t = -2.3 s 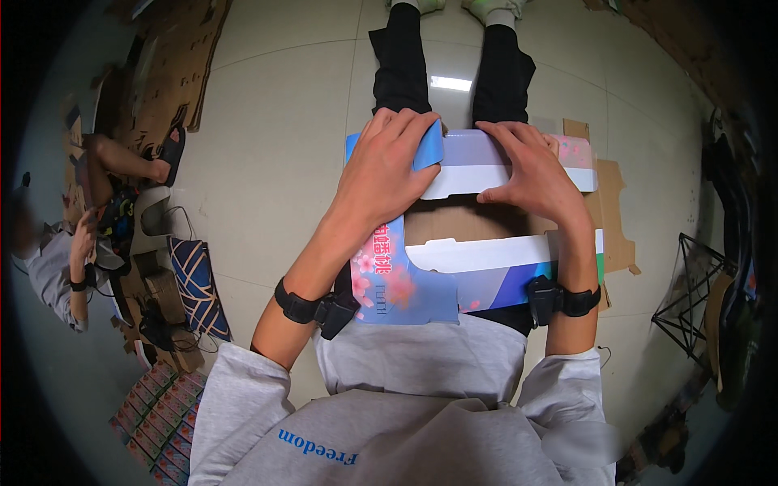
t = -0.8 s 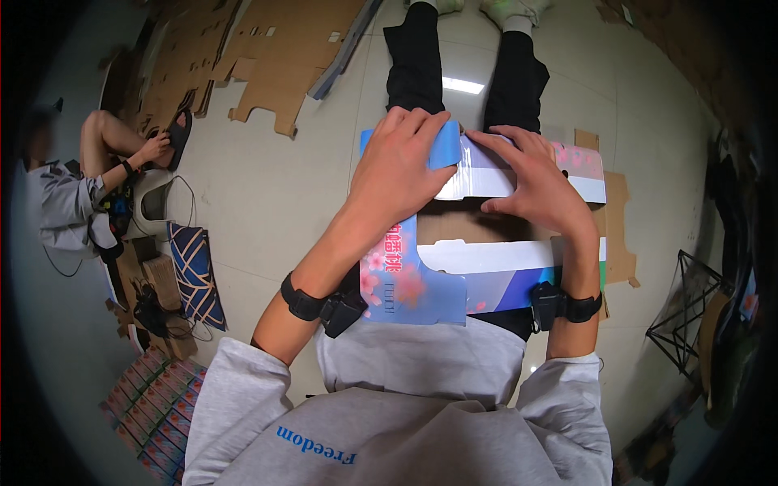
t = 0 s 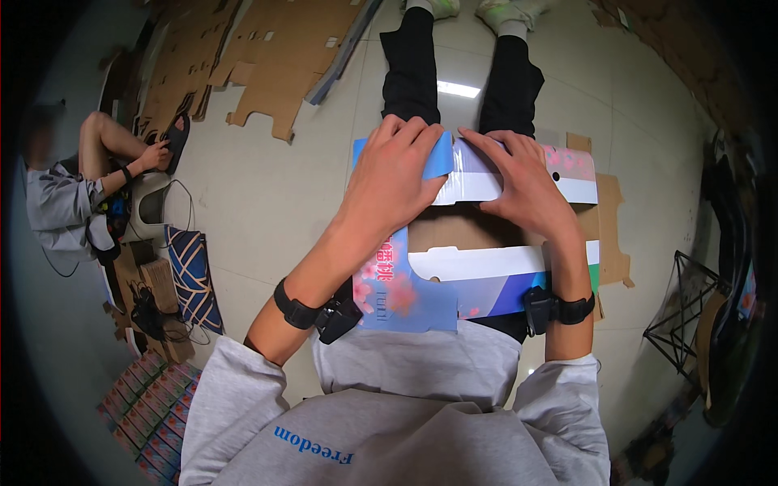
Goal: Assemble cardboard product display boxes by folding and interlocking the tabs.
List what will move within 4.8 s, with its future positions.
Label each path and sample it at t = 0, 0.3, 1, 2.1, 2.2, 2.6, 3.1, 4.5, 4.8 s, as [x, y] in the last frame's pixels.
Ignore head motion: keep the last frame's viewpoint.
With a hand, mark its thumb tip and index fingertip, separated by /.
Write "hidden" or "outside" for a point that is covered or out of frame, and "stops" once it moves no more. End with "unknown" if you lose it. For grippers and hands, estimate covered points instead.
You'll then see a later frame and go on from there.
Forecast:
colorful peach-print cardboard box: [472, 231] [472, 230] [472, 223] [477, 223] [475, 222] [475, 216] [464, 217] [519, 179] [529, 208]
left hand: [438, 175]/[442, 130] [426, 175]/[427, 135] [444, 317]/[474, 277] [457, 309]/[492, 259] [458, 310]/[494, 259] [443, 305]/[488, 255] [424, 305]/[467, 251] [478, 297]/[509, 259] [504, 357]/[551, 332]
right hand: [489, 203]/[468, 133] [486, 204]/[466, 139] [485, 197]/[472, 131] [494, 208]/[487, 144] [512, 223]/[511, 162] [574, 268]/[591, 250] [586, 245]/[595, 226] [699, 214]/[665, 147] [660, 124]/[631, 114]

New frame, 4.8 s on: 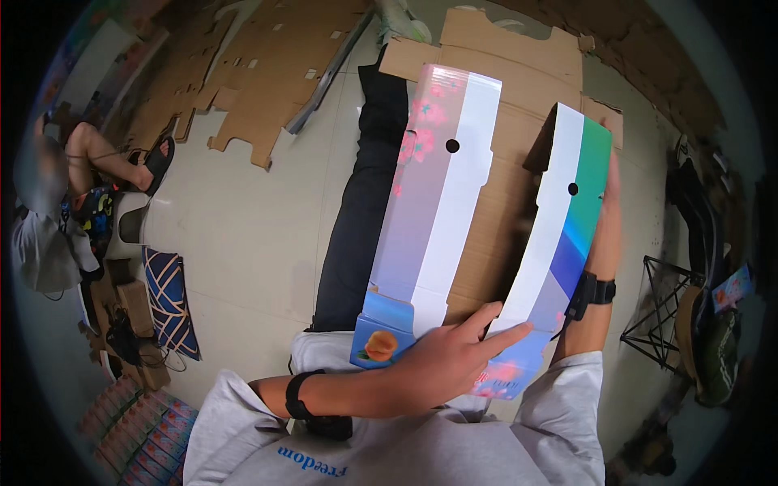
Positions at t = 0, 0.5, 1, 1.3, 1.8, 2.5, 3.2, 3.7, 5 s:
colorful peach-print cardboard box: [492, 219] [456, 205] [479, 194] [464, 192] [442, 155] [436, 185] [422, 211] [417, 207] [542, 222]
left hand: [481, 355]/[523, 327] [484, 283]/[511, 255] [483, 315]/[517, 275] [261, 142]/[282, 131] [378, 8]/outside [368, 46]/[381, 46] [382, 100]/[387, 102] [377, 97]/[381, 97] [304, 174]/[289, 154]
right hand: [611, 135]/[582, 130] [562, 116]/[535, 110] [576, 122]/[573, 107] [557, 108]/[545, 92] [530, 51]/[519, 31] [552, 88]/[533, 86] [484, 120]/[481, 121] [477, 113]/[476, 114] [560, 303]/[575, 294]

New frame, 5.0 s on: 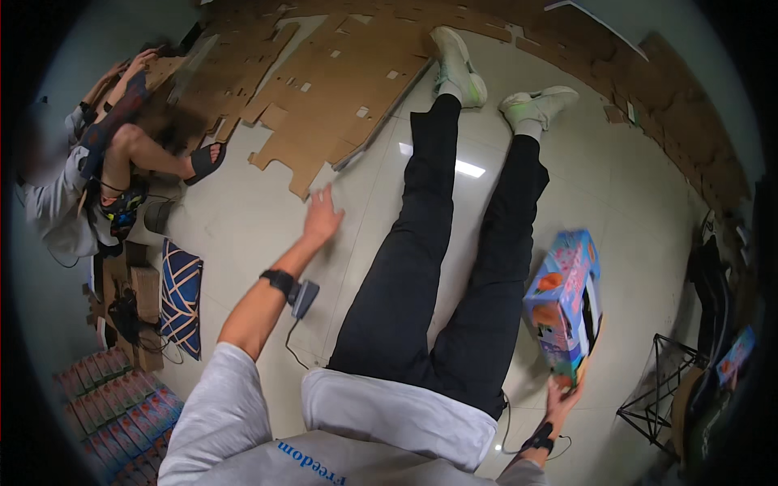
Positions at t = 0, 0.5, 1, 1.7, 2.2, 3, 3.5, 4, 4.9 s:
colorful peach-print cardboard box: [564, 304] [544, 387] [669, 214] [669, 214] [669, 214] hidden hidden hidden hidden
peach-print cardboard box blank: [340, 91] [355, 85] [335, 129] [465, 249] [443, 237] [420, 272] [409, 263] [454, 268] [466, 275]
left hand: [341, 211]/[329, 188] [349, 173]/[341, 173] [340, 151]/[350, 179] [599, 396]/[585, 381] [553, 407]/[551, 387] [246, 208]/[257, 217] [240, 316]/[241, 317] [389, 355]/[403, 310] [380, 367]/[401, 346]
right hand: [564, 376]/[581, 369] [501, 423]/[517, 422] [561, 314]/[559, 311] [449, 363]/[455, 343] [457, 369]/[464, 353] [415, 359]/[413, 349] [455, 362]/[450, 344] [487, 396]/[503, 359] [531, 376]/[536, 368]

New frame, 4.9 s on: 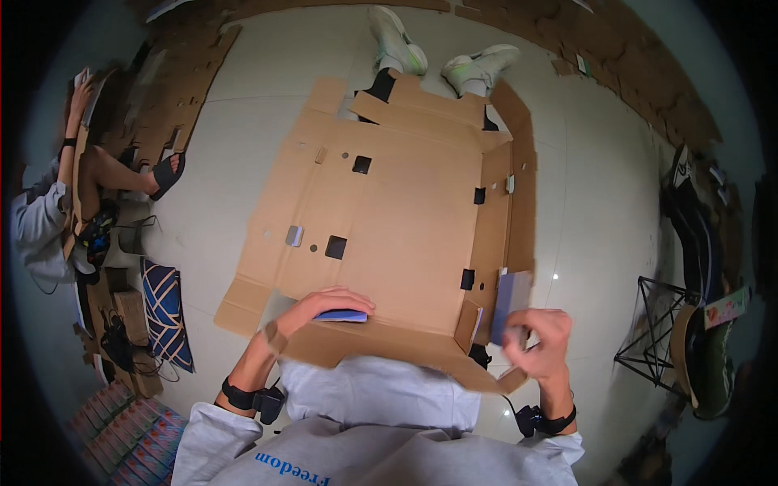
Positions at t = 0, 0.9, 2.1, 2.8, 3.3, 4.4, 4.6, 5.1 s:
peach-print cardboard box blank: [407, 225] [388, 226] [404, 227] [398, 226] [400, 225] [464, 266] [518, 325] [474, 323]
left hand: [351, 336]/[370, 314] [268, 292]/[247, 248] [325, 280]/[304, 252] [318, 254]/[310, 248] [326, 235]/[323, 215] [325, 375]/[307, 324] [318, 405]/[290, 344] [419, 203]/[406, 153]
right hand: [504, 325]/[509, 316] [456, 305]/[498, 252] [469, 287]/[470, 272] [474, 259]/[476, 268] [470, 251]/[477, 251] [526, 382]/[565, 324] [638, 388]/[703, 290] [603, 270]/[621, 230]

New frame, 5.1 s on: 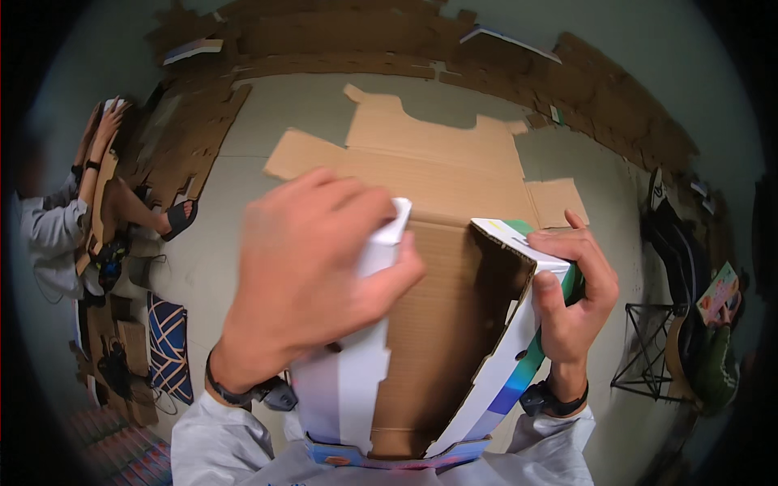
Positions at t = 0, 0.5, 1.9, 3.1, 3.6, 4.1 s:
peach-print cardboard box blank: [432, 310] [429, 294] [402, 326] [458, 337] [515, 382] [520, 382]
left hand: [393, 238]/[386, 211] [242, 170]/[252, 170] [319, 243]/[340, 199] [380, 306]/[378, 199] [404, 283]/[445, 260] [401, 303]/[418, 286]
right hand: [523, 274]/[539, 247] [608, 215]/[590, 203] [586, 295]/[585, 322] [579, 337]/[562, 305] [567, 356]/[553, 343] [562, 337]/[552, 326]

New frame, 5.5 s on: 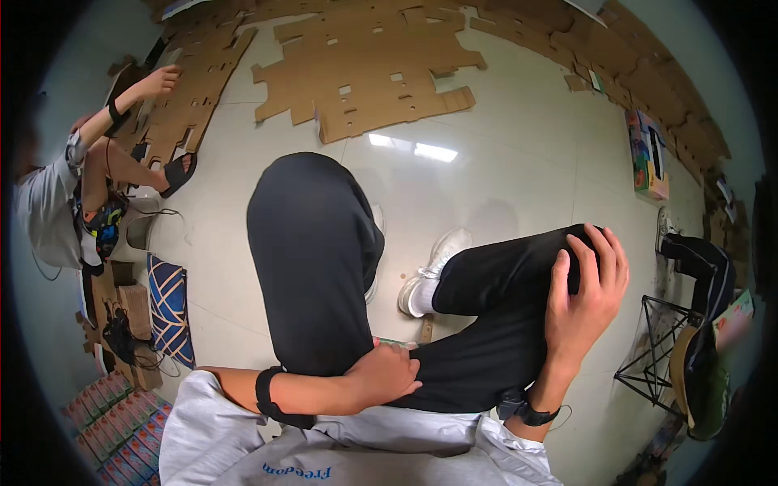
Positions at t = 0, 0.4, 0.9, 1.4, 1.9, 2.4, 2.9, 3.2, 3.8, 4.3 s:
flat brown cardboard box blank: [365, 70] [365, 70] [365, 70] [365, 70] [365, 70] [381, 80] [421, 82] [422, 93] [419, 109] [391, 133]
left hand: [421, 386]/[403, 368] [414, 388]/[400, 366] [429, 375]/[410, 365] [422, 381]/[404, 372] [157, 167]/[176, 161] [372, 123]/[373, 110] [403, 154]/[432, 146] [327, 113]/[338, 103] [359, 163]/[370, 139] [331, 165]/[341, 155]
right hand: [568, 256]/[575, 241] [585, 259]/[590, 249] [590, 260]/[595, 252] [593, 258]/[581, 243] [489, 75]/[494, 77] [471, 95]/[476, 106] [471, 172]/[483, 188] [490, 152]/[480, 159] [481, 143]/[489, 138] [450, 185]/[434, 181]

